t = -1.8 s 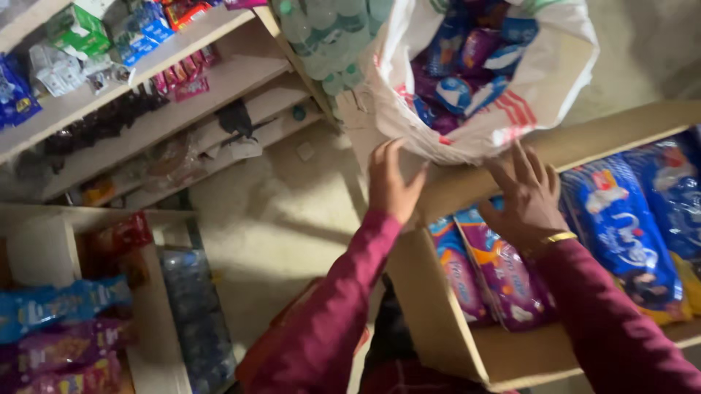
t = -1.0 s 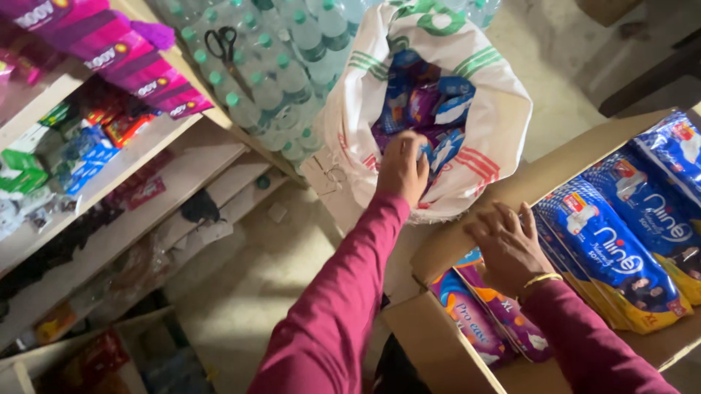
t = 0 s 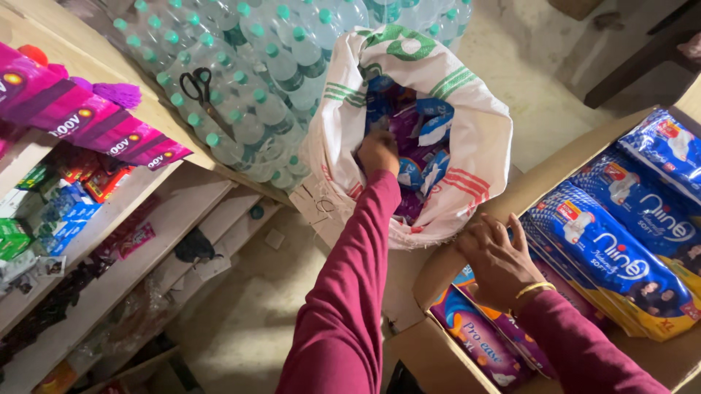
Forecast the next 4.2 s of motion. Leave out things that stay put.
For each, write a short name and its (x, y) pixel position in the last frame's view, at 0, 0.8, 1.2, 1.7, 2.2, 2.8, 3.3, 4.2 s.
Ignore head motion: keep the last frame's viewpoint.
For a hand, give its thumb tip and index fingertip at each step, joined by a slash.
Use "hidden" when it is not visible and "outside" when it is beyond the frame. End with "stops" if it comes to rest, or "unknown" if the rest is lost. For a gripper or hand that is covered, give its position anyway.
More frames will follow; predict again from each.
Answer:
purple Pro-ease pad pack: hidden (370, 162) (374, 156) (381, 210) (405, 289) (590, 332) outside (557, 349)
left hand: (392, 125)/(391, 118) (365, 199)/(326, 176) (372, 186)/(340, 172) (372, 243)/(347, 224) (393, 350)/(355, 318) outside outside outside
right hand: (481, 285)/(457, 240) (472, 280)/(447, 236) (473, 283)/(448, 239) (477, 291)/(453, 242) (520, 283)/(509, 257) outside outside outside

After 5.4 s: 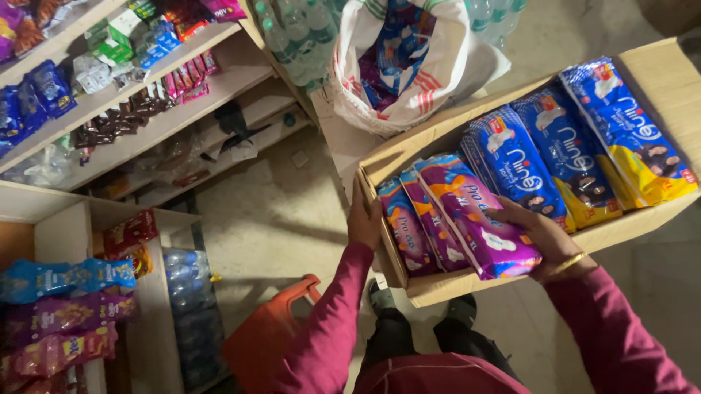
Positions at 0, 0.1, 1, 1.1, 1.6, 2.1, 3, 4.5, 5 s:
purple Pro-ease pad pack: (474, 217) (471, 214) (461, 185) stops
left hand: (378, 200)/(354, 175) (379, 192)/(354, 168) (377, 191)/(355, 170) (376, 191)/(355, 169) (376, 189)/(355, 169) (376, 191)/(355, 170) (377, 188)/(356, 167) (374, 189)/(351, 164) (496, 179)/(457, 166)
right hand: (492, 209)/(474, 195) (480, 208)/(472, 196) (399, 235)/(391, 190) (401, 238)/(381, 187) (380, 219)/(375, 173) (414, 253)/(391, 208) (445, 242)/(414, 186) (443, 227)/(445, 199) (600, 144)/(644, 103)

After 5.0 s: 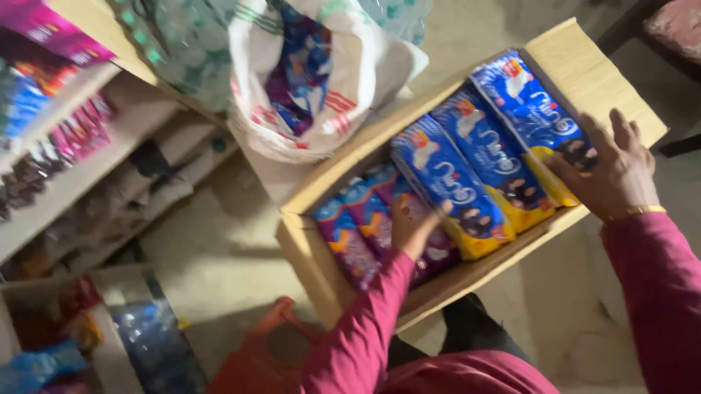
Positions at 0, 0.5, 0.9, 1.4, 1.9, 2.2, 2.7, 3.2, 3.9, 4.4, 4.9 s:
open cardboard box: (455, 181) (438, 188) (447, 195) stops
left hand: (444, 207)/(402, 193) (491, 167)/(424, 169) (507, 159)/(451, 140) (494, 158)/(444, 137) (322, 309)/(326, 294) (281, 342)/(288, 330) (310, 286)/(310, 277) (309, 224)/(302, 212) (281, 124)/(272, 119) (311, 96)/(300, 112) (234, 142)/(239, 134)
right hand: (544, 164)/(582, 115) (551, 154)/(588, 92) (545, 160)/(549, 119) (540, 162)/(542, 118) (466, 243)/(488, 198) (399, 299)/(409, 256) (396, 283)/(408, 246) (341, 221)/(347, 184) (303, 191)/(313, 166) stops

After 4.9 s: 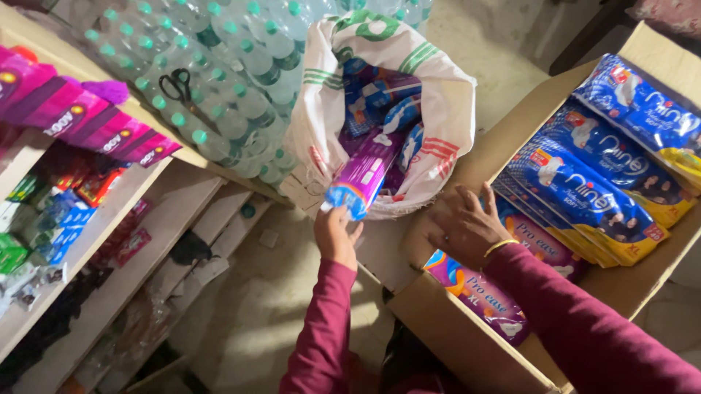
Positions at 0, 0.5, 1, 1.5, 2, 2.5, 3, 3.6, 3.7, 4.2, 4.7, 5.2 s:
purple Pro-ease pad pack: (365, 172) (371, 170) (359, 209) (534, 276) (651, 359) outside outside (695, 343) (697, 313) (675, 323) (538, 274) (593, 240)
left hand: (342, 206)/(338, 195) (365, 179)/(340, 183) (346, 233)/(327, 223) (492, 314)/(453, 277) (574, 349)/(587, 325) (567, 381)/(556, 357) (553, 350)/(534, 328) (685, 327)/(682, 304) (647, 297)/(609, 269) (599, 291)/(615, 269) (498, 266)/(501, 249) (493, 287)/(481, 268)
right hand: (433, 238)/(430, 212) (437, 239)/(434, 213) (436, 234)/(435, 208) (584, 287)/(542, 255) (627, 374)/(651, 327) outside outside (698, 390)/(669, 281) outside/(680, 262) (657, 265)/(631, 205) (598, 316)/(562, 255) (602, 282)/(601, 220)

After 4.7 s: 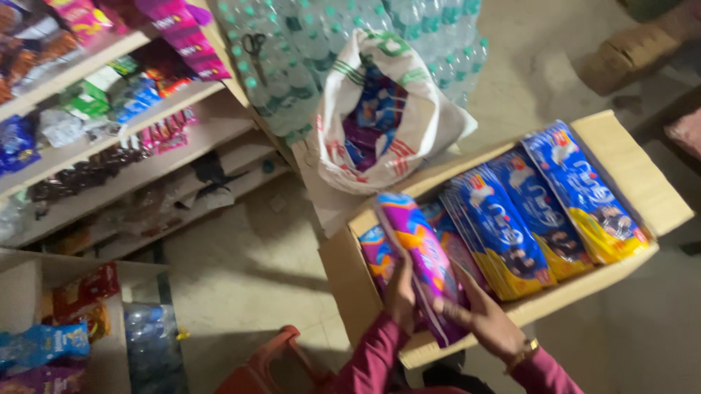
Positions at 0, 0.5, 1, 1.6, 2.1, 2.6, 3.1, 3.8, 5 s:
purple Pro-ease pad pack: (424, 266) (473, 251) (439, 248) (442, 237) (447, 240) (455, 246) (454, 248) (448, 242) (448, 242)
left hand: (403, 253)/(418, 250) (387, 262)/(385, 245) (386, 266)/(384, 254) (385, 264)/(385, 256) (384, 266)/(385, 260) (383, 267)/(384, 260) (383, 265)/(384, 260) (387, 264)/(385, 259) (384, 262)/(386, 254)
right hand: (443, 303)/(451, 261) (466, 288)/(487, 240) (438, 279)/(445, 239) (435, 255)/(431, 227) (436, 258)/(431, 231) (449, 281)/(444, 256) (459, 303)/(461, 298) (422, 269)/(421, 235) (423, 180)/(420, 157)

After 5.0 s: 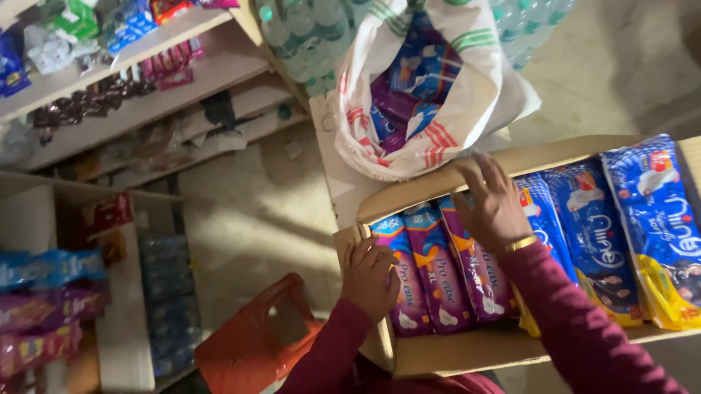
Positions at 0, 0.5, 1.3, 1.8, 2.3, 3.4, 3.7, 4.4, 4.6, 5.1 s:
purple Pro-ease pad pack: hidden hidden (445, 91) (409, 101) (356, 148) (435, 303) (453, 350) (426, 318) (426, 312) (461, 328)
left hand: (393, 273)/(395, 264) (386, 247)/(385, 241) (433, 99)/(429, 77) (375, 117)/(374, 107) (305, 179)/(312, 171) (408, 325)/(408, 289) (422, 346)/(427, 313) (401, 341)/(405, 304) (422, 365)/(415, 302) outside/(443, 330)
right hand: (457, 193)/(459, 164) (417, 152)/(413, 125) (424, 149)/(433, 147) (422, 145)/(431, 146) (432, 146)/(441, 143) (497, 344)/(496, 336) (492, 379)/(465, 375) (445, 364)/(446, 345) (431, 359)/(442, 322) (448, 339)/(451, 300)

